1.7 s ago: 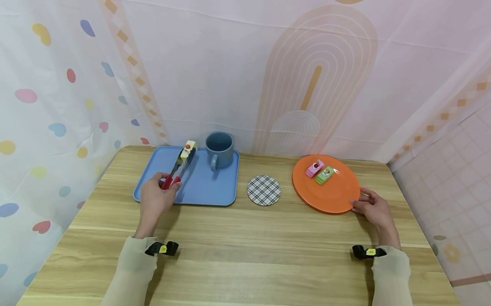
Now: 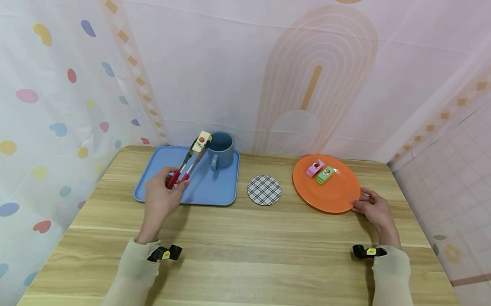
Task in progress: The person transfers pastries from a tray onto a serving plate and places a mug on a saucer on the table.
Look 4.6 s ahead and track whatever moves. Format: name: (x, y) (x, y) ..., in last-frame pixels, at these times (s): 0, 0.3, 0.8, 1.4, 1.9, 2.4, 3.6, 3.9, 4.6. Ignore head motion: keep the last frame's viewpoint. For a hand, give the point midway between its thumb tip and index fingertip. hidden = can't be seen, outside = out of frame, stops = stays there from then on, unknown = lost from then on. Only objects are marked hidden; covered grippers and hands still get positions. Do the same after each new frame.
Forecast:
red-handled metal tongs: (183, 170) (187, 171) (194, 172) (204, 173) (215, 175) (224, 178) (243, 187) (248, 188) (257, 191)
yellow cake slice: (202, 142) (205, 142) (214, 144) (226, 147) (237, 152) (246, 157) (265, 168) (269, 170) (279, 174)
left hand: (174, 175) (178, 176) (185, 177) (196, 178) (206, 181) (213, 185) (231, 192) (235, 193) (242, 196)

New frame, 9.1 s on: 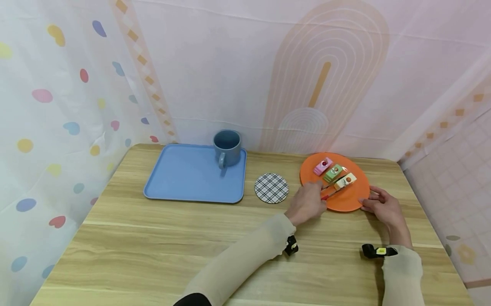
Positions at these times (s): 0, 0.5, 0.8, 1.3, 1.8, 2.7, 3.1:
red-handled metal tongs: (326, 193) (326, 193) (325, 193) (323, 195) (316, 197) (304, 197) (294, 197)
left hand: (310, 197) (311, 197) (312, 197) (312, 197) (305, 198) (287, 200) (278, 198)

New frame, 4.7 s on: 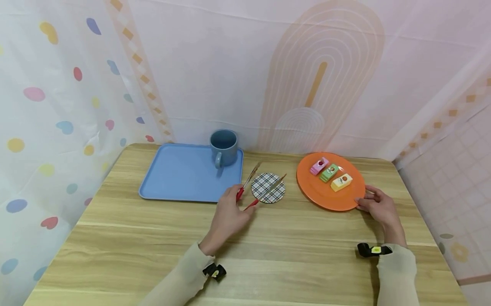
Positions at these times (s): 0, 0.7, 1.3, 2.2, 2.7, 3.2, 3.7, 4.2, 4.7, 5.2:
red-handled metal tongs: (251, 194) (228, 194) (214, 196) (192, 199) (177, 204) (165, 208) (158, 213) stops
left hand: (240, 195) (218, 196) (204, 198) (183, 201) (169, 209) (158, 211) (150, 217) (152, 217) (149, 212) (153, 199)

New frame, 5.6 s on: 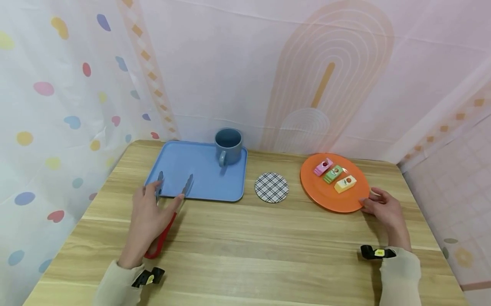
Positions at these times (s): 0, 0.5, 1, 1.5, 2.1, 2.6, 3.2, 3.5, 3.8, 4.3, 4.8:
left hand: (161, 189) (169, 181) (180, 173) (189, 169) (196, 164) (200, 162) (205, 161) (207, 160) (208, 157) (212, 155) (215, 156)
right hand: (352, 192) (352, 187) (350, 181) (338, 177) (324, 178) (311, 178) (296, 182) (288, 185) (281, 188) (273, 189) (270, 190)

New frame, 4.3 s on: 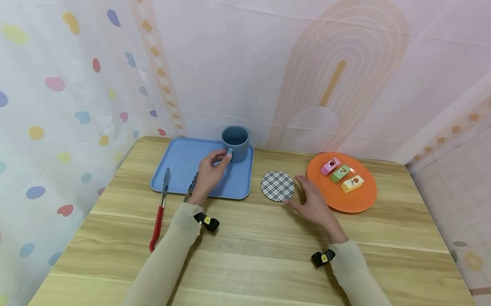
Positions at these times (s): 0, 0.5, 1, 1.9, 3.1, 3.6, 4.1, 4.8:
blue mug: (236, 143) (236, 143) (235, 143) (236, 144) (248, 151) (256, 155) (266, 160) (274, 163)
left hand: (219, 153) (222, 153) (224, 153) (220, 156) (226, 163) (233, 167) (243, 171) (250, 175)

